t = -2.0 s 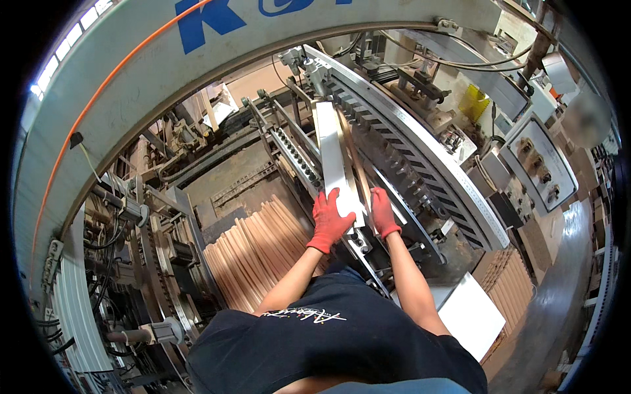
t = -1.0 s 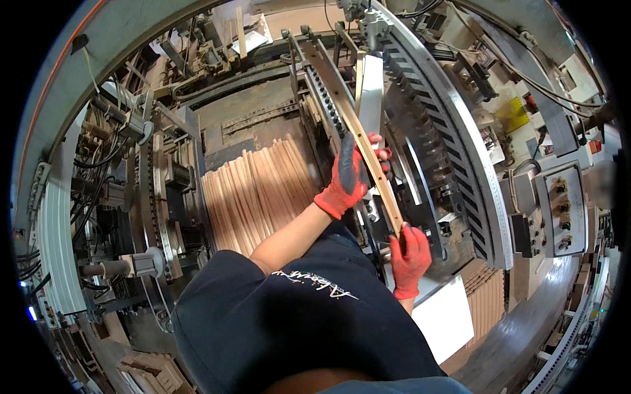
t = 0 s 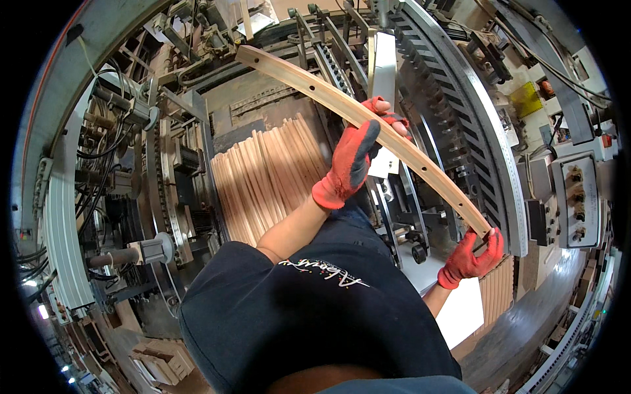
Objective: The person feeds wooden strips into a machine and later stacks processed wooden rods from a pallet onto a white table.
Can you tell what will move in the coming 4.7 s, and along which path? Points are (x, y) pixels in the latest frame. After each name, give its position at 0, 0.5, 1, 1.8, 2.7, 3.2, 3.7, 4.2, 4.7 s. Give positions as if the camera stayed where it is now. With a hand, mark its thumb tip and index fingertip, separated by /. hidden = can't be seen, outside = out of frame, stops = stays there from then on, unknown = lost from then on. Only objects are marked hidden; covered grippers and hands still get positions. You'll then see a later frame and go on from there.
curved wooden strip with drilled holes: (375, 128) (392, 142) (405, 152) (407, 158) (266, 169) (260, 188) (278, 176) hidden hidden
left hand: (372, 122)/(388, 105) (386, 139)/(377, 99) (380, 133)/(372, 102) (363, 124)/(363, 99) (282, 200)/(272, 197) (277, 220)/(273, 224) (300, 200)/(290, 194) (353, 161)/(343, 131) (394, 264)/(419, 254)
right hand: (475, 228)/(494, 230) (478, 231)/(502, 240) (478, 236)/(506, 252) (474, 236)/(496, 252) (401, 237)/(410, 223) (403, 234)/(411, 225) (397, 235)/(404, 230) (388, 231)/(398, 229) (378, 293)/(387, 291)

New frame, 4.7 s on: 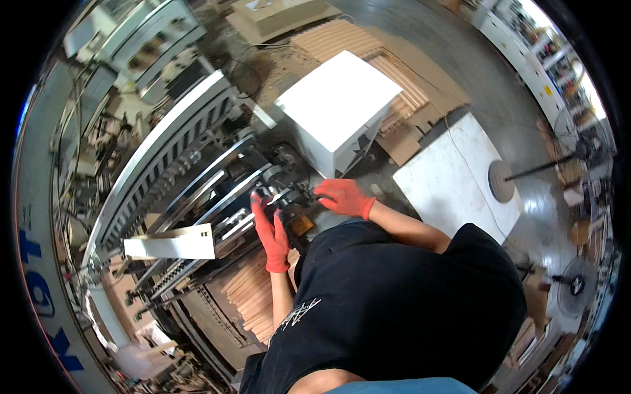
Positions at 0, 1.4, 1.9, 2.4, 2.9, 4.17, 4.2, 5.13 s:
left hand: (276, 212)/(255, 193) (432, 171)/(437, 160) (474, 53)/(476, 36) (505, 19)/(504, 3) (490, 12)/(491, 1) (393, 188)/(396, 192) (394, 189)/(396, 194) (390, 222)/(391, 225)
right hand: (324, 201)/(319, 192) (429, 281)/(426, 282) (425, 248)/(422, 250) (453, 192)/(450, 194) (460, 156)/(460, 162) (458, 134)/(462, 139) (457, 133)/(461, 137) (405, 192)/(404, 194)

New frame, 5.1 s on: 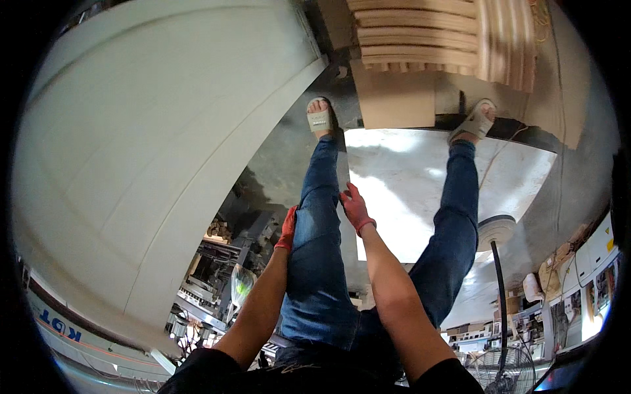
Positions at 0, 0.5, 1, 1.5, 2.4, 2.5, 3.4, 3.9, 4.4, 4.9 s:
bunch of curved wooden rods: (493, 34) (493, 34) (493, 34) (493, 34) (482, 16) (481, 6) hidden (60, 272) (56, 269) (66, 273)
left hand: (291, 211)/(298, 207) (287, 203)/(290, 199) (282, 210)/(286, 205) (398, 127)/(391, 110) (463, 89)/(445, 76) (463, 75)/(446, 72) outside/(331, 368) (150, 290)/(155, 273) (146, 294)/(131, 277) (389, 304)/(386, 283)
right hand: (339, 193)/(342, 187) (327, 193)/(328, 190) (335, 192)/(330, 196) (488, 95)/(481, 99) (476, 105)/(472, 104) (472, 85)/(468, 88) (377, 355)/(405, 310) (160, 301)/(163, 285) (164, 300)/(161, 281) (375, 190)/(393, 166)

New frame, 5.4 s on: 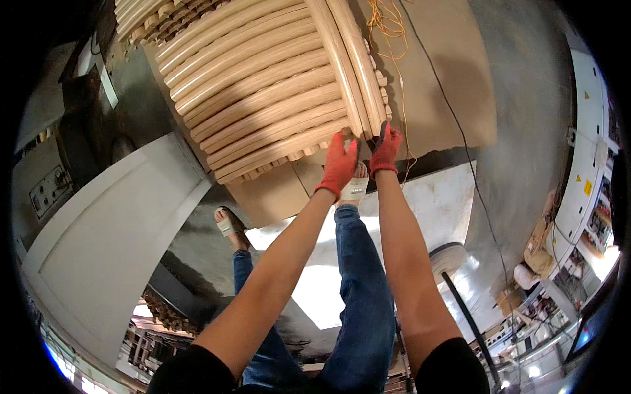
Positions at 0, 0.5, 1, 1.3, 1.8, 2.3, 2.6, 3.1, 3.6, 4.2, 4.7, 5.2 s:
bunch of curved wooden rods: (72, 343) (72, 343) (72, 343) (72, 343) (72, 343) (67, 347) (70, 317) (66, 324) stops
bunch of curved wooden rods: (349, 61) (336, 89) (295, 106) (44, 275) (72, 339) (71, 316) (71, 321) (70, 329) stops
bunch of curved wooden rods: (281, 143) (281, 143) (281, 143) (281, 143) (281, 143) (281, 143) (281, 143) (281, 143) (281, 143) (313, 152) (326, 171) (360, 364)
left hand: (349, 144)/(338, 135) (343, 167)/(332, 164) (322, 206)/(312, 208) (256, 383)/(242, 349) outside/(138, 370) (107, 377)/(89, 366) (97, 341)/(78, 327) outside (277, 169)/(250, 140) (275, 181)/(260, 165) (293, 215)/(281, 195) (275, 386)/(248, 340)
right hand: (383, 123)/(383, 126) (362, 167)/(361, 165) (333, 200)/(333, 194) (281, 360)/(293, 317) (156, 387)/(145, 362) (147, 377)/(124, 346) (134, 374)/(115, 342) (155, 384)/(138, 364) (268, 205)/(263, 201) (285, 189)/(283, 182) (290, 221)/(298, 208) outside/(285, 350)

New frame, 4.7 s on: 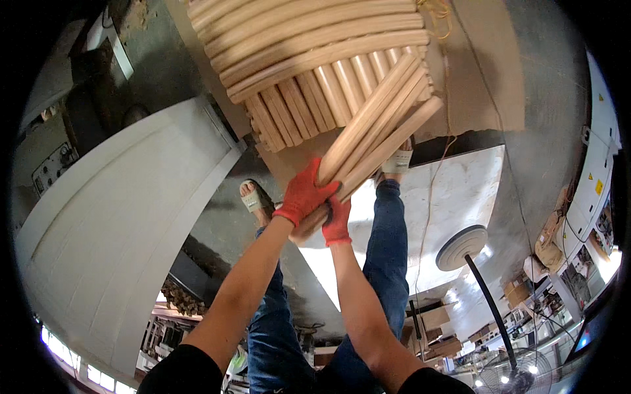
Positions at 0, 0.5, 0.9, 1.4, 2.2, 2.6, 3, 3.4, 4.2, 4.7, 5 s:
bunch of curved wooden rods: (370, 138) hidden hidden (83, 352) (81, 294) (83, 284) (78, 309) stops
bunch of curved wooden rods: (320, 49) (320, 49) (320, 49) (320, 49) (320, 49) (320, 49) (320, 49) (320, 49) (326, 59) (368, 107) (360, 126)
left hand: (336, 184)/(321, 163) (351, 385)/(328, 337) outside (107, 353)/(90, 322) (101, 314)/(85, 293) (96, 315)/(85, 297) (100, 380)/(80, 363) (329, 332)/(308, 281) (303, 69)/(279, 45) (336, 163)/(314, 146) (340, 184)/(327, 163)
right hand: (330, 192)/(336, 178) outside/(364, 341) outside (118, 359)/(100, 337) (111, 327)/(92, 309) (121, 339)/(102, 321) (223, 340)/(222, 327) (286, 299)/(293, 282) (324, 142)/(318, 140) (343, 172)/(342, 162) (337, 193)/(336, 182)

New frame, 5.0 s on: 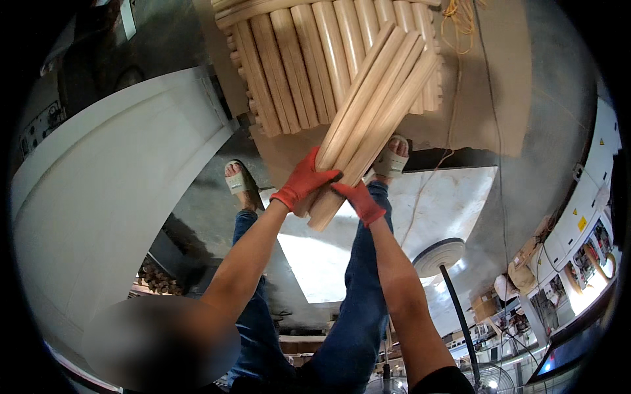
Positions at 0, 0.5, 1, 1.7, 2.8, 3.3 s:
small white table: (104, 197) (104, 197) (104, 197) (104, 197) (65, 203) (71, 216)
bunch of curved wooden rods: (370, 118) outside hidden hidden hidden hidden
left hand: (340, 175)/(328, 152) (372, 376)/(357, 285) unknown
right hand: (335, 184)/(334, 173) (348, 359)/(356, 324) outside (81, 323)/(55, 308) (76, 333)/(61, 315) (116, 344)/(112, 329)

